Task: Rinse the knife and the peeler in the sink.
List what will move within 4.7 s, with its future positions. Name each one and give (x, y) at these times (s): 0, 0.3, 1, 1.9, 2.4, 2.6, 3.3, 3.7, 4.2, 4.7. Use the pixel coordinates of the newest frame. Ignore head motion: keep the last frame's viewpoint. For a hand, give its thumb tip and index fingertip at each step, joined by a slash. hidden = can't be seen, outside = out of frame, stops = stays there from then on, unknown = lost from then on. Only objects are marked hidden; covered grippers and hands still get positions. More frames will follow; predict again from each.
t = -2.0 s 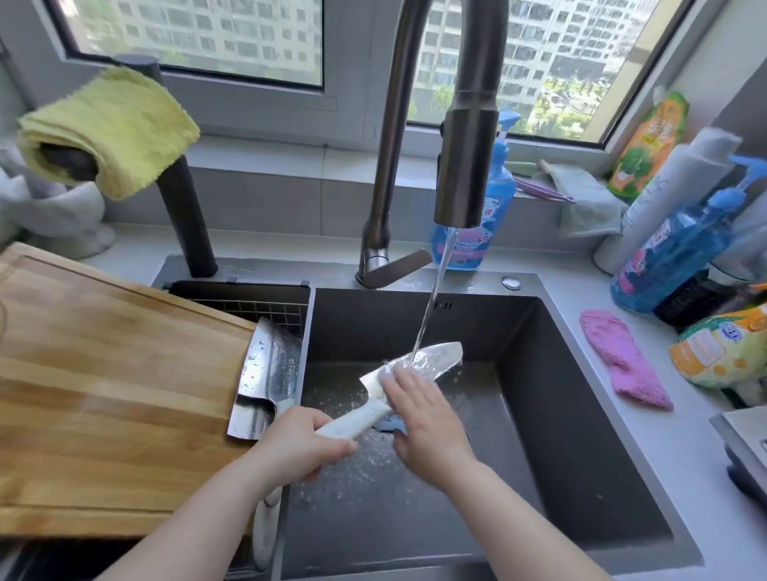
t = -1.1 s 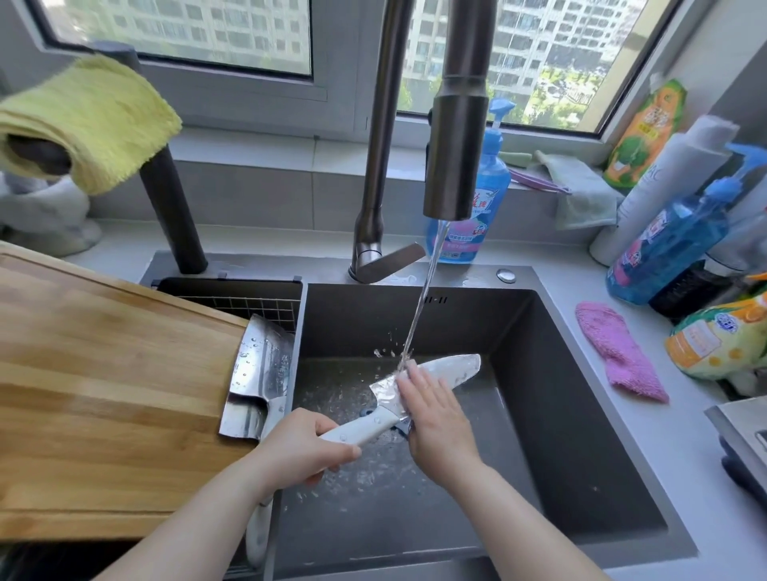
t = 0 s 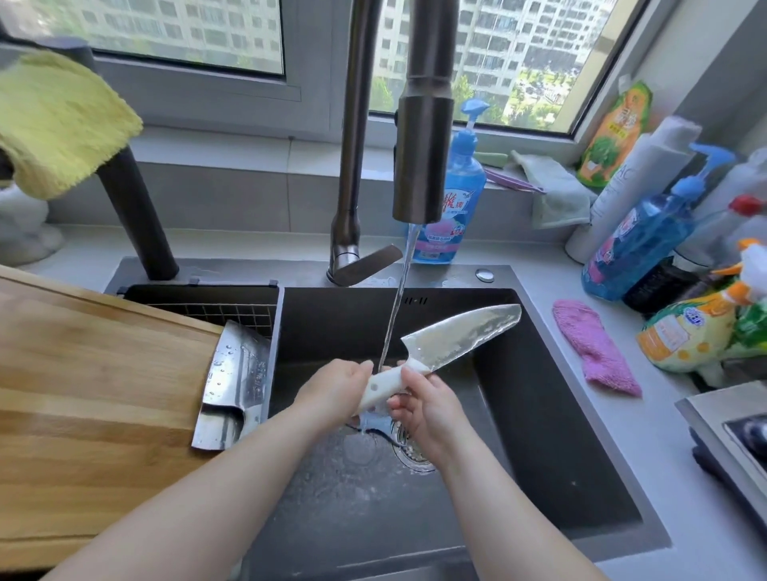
white-handled pointed knife: (422, 357) (434, 346) (441, 334) (409, 351) (390, 354) (395, 354) (414, 341) (420, 342) (375, 356) (331, 389)
left hand: (367, 359)/(370, 395) (393, 358)/(386, 361) (393, 372)/(395, 337) (379, 379)/(382, 401) (365, 367)/(377, 412) (380, 379)/(378, 407) (381, 352)/(386, 355) (396, 367)/(391, 350) (353, 405)/(360, 393) (301, 431)/(301, 432)
right hand: (398, 366)/(396, 369) (404, 353)/(400, 359) (413, 339)/(405, 342) (379, 360)/(379, 369) (376, 352)/(365, 359) (365, 368)/(355, 374) (369, 357)/(366, 360) (385, 345)/(368, 353) (346, 378)/(325, 396) (315, 386)/(343, 414)

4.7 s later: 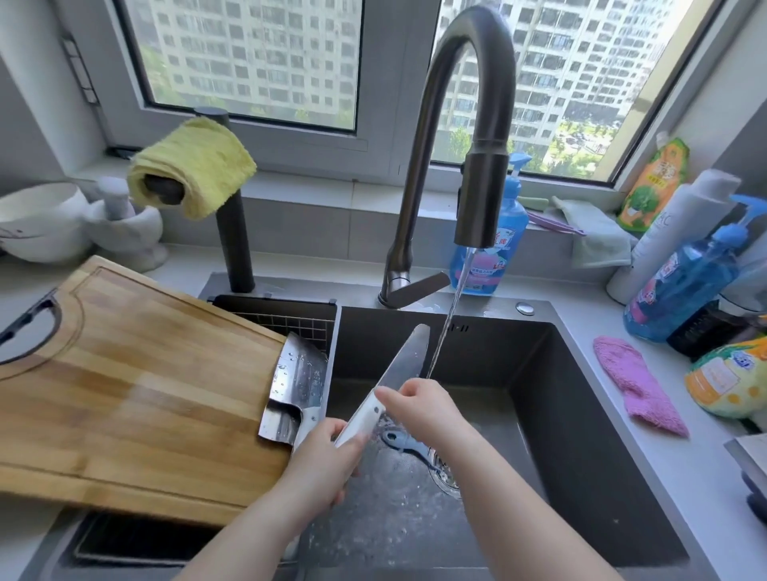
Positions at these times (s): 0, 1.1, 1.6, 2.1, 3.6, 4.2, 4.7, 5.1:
white-handled pointed knife: (383, 393) (271, 390) (284, 397) (289, 418) (292, 407) stops
light blue peeler: (411, 446) (411, 446) (411, 446) (411, 446) (415, 405) (429, 383) (428, 373) (424, 361)
left hand: (360, 422)/(359, 425) (252, 449)/(229, 412) (286, 465)/(262, 425) (283, 475)/(268, 435) (343, 474)/(335, 425) (403, 397)/(416, 422) (417, 368)/(428, 384) (414, 356)/(425, 373)
right hand: (374, 385)/(396, 412) (318, 399)/(314, 369) (390, 443)/(372, 426) (438, 445)/(416, 441) (413, 419)/(411, 421) (426, 404)/(417, 399) (416, 404)/(421, 389) (412, 382)/(406, 383)

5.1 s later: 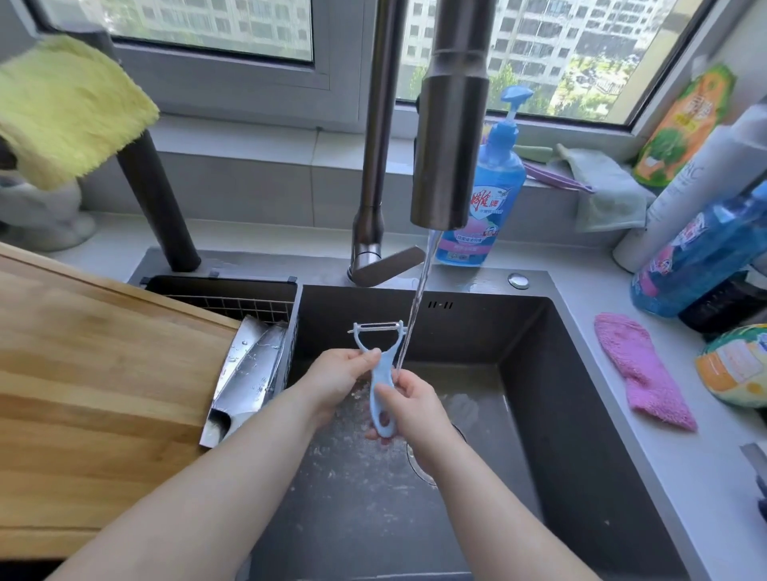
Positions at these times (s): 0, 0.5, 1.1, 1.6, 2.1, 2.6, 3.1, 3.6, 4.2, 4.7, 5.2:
light blue peeler: (382, 371) (381, 371) (389, 366) (380, 356) (386, 351) (389, 390) (373, 407) (163, 452) outside outside (122, 579)
left hand: (382, 350)/(394, 371) (377, 347)/(389, 367) (404, 360)/(408, 375) (386, 348)/(398, 363) (394, 360)/(399, 367) (383, 412)/(390, 413) (357, 418)/(369, 420) (151, 442)/(162, 448) (84, 529)/(123, 508) (151, 552)/(163, 519) (220, 494)/(229, 497)
right hand: (377, 383)/(368, 387) (378, 396)/(358, 389) (399, 365)/(373, 399) (385, 390)/(367, 387) (406, 365)/(393, 377) (385, 368)/(381, 379) (375, 381)/(357, 400) (292, 424)/(302, 385) (217, 473)/(241, 408) (219, 472)/(243, 410) (329, 453)/(304, 448)

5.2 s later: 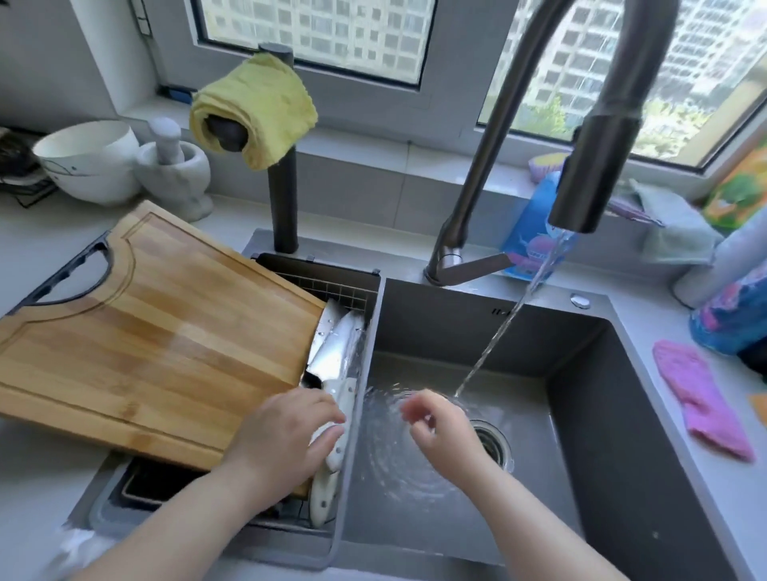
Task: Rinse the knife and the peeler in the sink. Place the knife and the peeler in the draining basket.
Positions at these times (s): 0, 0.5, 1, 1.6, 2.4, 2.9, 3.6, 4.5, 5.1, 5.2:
white-handled pointed knife: (332, 373) (332, 373) (332, 373) (332, 373) (332, 373) (328, 375) (338, 308) (487, 397) (478, 368) (457, 349)
left hand: (344, 430)/(342, 437) (388, 434)/(379, 380) (385, 411)/(392, 376) (376, 396)/(385, 373) (177, 440)/(193, 429) (176, 445)/(194, 431) (175, 445)/(194, 432) (351, 483)/(361, 457) (320, 489)/(329, 474) (283, 496)/(294, 467)
right hand: (414, 422)/(391, 414) (487, 283)/(485, 292) (487, 259)/(476, 271) (491, 408)/(496, 397) (379, 417)/(374, 365) (314, 501)/(288, 442) (326, 314)/(314, 292) (503, 304)/(508, 336) (510, 264)/(515, 290) (487, 240)/(493, 266)

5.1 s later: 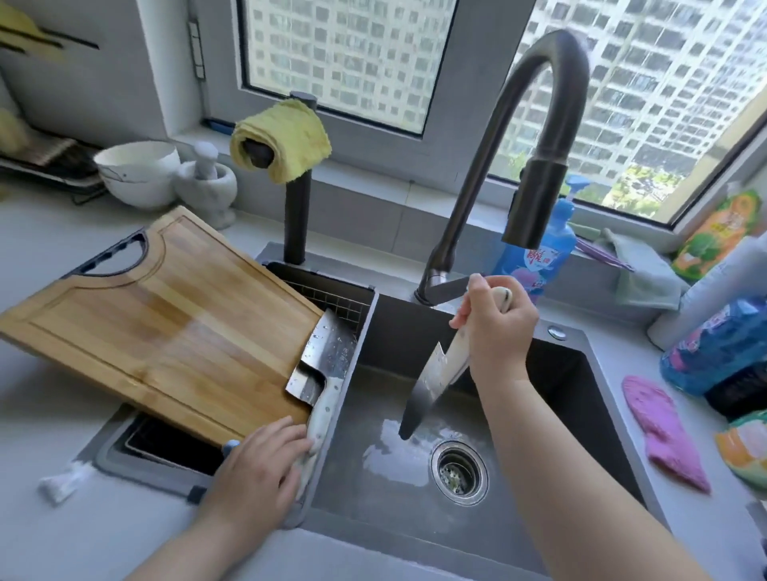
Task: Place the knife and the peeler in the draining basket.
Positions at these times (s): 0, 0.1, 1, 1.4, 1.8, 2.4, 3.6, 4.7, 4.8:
white-handled pointed knife: (446, 364) (427, 344) hidden hidden hidden hidden hidden hidden hidden
left hand: (297, 455)/(307, 449) (265, 454)/(277, 437) unknown
right hand: (471, 271)/(471, 289) (450, 247)/(451, 265) unknown

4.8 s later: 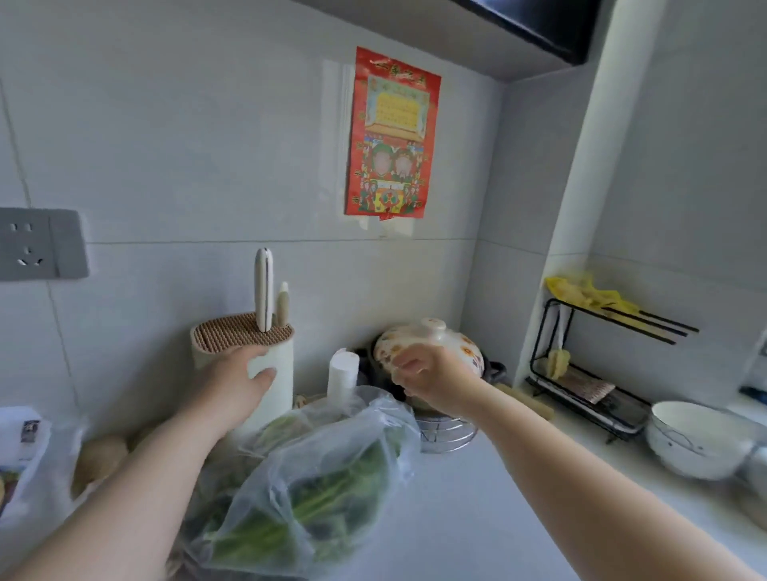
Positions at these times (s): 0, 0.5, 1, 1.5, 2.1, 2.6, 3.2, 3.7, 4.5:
left hand: (273, 362)/(266, 342) outside outside outside outside outside outside outside unknown
right hand: (395, 375)/(392, 369) outside outside outside outside outside unknown

